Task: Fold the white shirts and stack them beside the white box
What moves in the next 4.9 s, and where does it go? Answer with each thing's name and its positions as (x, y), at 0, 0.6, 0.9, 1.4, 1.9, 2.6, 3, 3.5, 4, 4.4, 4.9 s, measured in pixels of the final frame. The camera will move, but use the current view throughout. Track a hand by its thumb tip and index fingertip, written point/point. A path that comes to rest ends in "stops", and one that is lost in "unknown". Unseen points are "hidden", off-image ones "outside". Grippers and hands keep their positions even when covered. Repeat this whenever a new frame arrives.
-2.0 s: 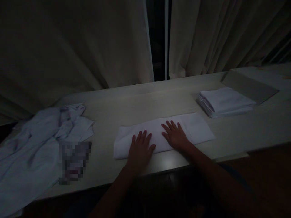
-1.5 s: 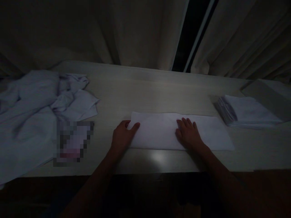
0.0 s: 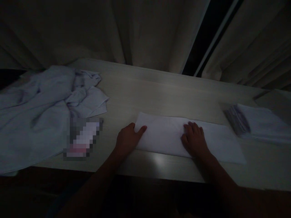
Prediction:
left hand: (144, 126)/(138, 130) (156, 133)/(155, 125) (166, 143)/(161, 126) (154, 130)/(146, 118) (155, 137)/(155, 124) (154, 139)/(153, 126) (153, 138)/(153, 125) (161, 145)/(161, 132) (151, 133)/(144, 120) (150, 132)/(142, 118) (147, 130)/(142, 119)
right hand: (185, 134)/(185, 126) (168, 144)/(165, 131) (167, 144)/(165, 132) unknown

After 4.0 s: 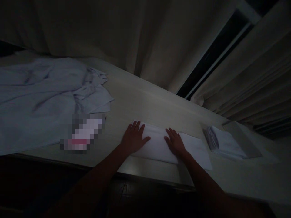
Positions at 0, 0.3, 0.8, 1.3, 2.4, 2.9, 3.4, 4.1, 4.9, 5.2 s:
left hand: (150, 137)/(144, 126) (149, 136)/(142, 124) (147, 134)/(143, 124) (146, 134)/(143, 124) (152, 134)/(147, 122) (137, 126)/(133, 122) (137, 127)/(133, 123) (154, 142)/(152, 133) (150, 144)/(148, 131) (150, 145)/(148, 131)
right hand: (166, 138)/(167, 130) (179, 139)/(180, 132) (140, 148)/(148, 133) (167, 154)/(170, 141) (197, 154)/(198, 146) (212, 152)/(208, 151) (205, 151)/(205, 151) stops

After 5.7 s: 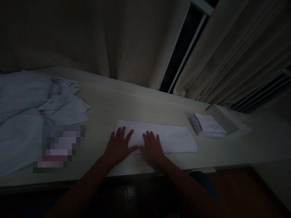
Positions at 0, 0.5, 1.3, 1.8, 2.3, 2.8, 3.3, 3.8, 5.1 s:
right hand: (140, 148)/(143, 135) (163, 148)/(164, 135) (180, 144)/(183, 135) unknown

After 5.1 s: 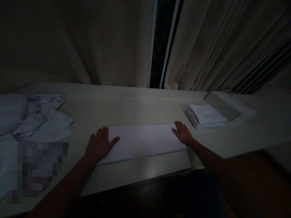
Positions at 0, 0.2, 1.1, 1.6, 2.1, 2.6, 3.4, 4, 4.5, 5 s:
white shirt folded into a strip: (144, 141) (144, 141) (144, 141) (144, 141) (144, 141) (148, 140) (146, 164) (153, 173) (147, 150) (149, 152)
left hand: (117, 139)/(108, 128) (117, 138)/(108, 129) (118, 138)/(108, 129) (118, 138)/(108, 129) (117, 139)/(108, 129) (120, 163)/(122, 145) (83, 203)/(105, 187) (74, 168)/(71, 167) (105, 142)/(102, 142) (92, 159)/(92, 153)
right hand: (173, 130)/(175, 123) (174, 130)/(175, 123) (173, 130)/(175, 123) (166, 131)/(167, 121) (132, 155)/(135, 139) (185, 154)/(183, 141) (199, 170)/(193, 167) (218, 150)/(213, 148) (184, 133)/(184, 134) (193, 146)/(192, 141)

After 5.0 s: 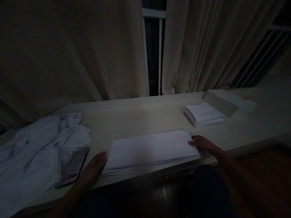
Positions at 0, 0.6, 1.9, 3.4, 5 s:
white shirt folded into a strip: (152, 151) (152, 148) (152, 148) (151, 148) (150, 144)
left hand: (107, 156)/(107, 153) (110, 162)/(108, 157) (112, 163)/(109, 158) (143, 152)/(139, 142) (148, 149)/(143, 138)
right hand: (190, 141)/(191, 138) (191, 144)/(194, 138) (192, 143)/(194, 140) (191, 142)/(194, 141) (172, 139)/(176, 131)

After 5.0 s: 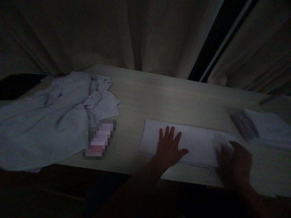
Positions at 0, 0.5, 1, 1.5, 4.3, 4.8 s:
white shirt folded into a strip: (191, 145) (191, 145) (191, 145) (191, 145) (193, 151) (185, 150)
left hand: (189, 151)/(181, 133) (189, 150)/(181, 132) (184, 142)/(177, 128) (168, 132)/(153, 120) (197, 150)/(194, 138) (199, 155)/(197, 139)
right hand: (221, 148)/(228, 140) (183, 142)/(184, 130) (183, 141)/(184, 130) (183, 141)/(185, 130) (266, 149)/(265, 147) (246, 155)/(247, 159)

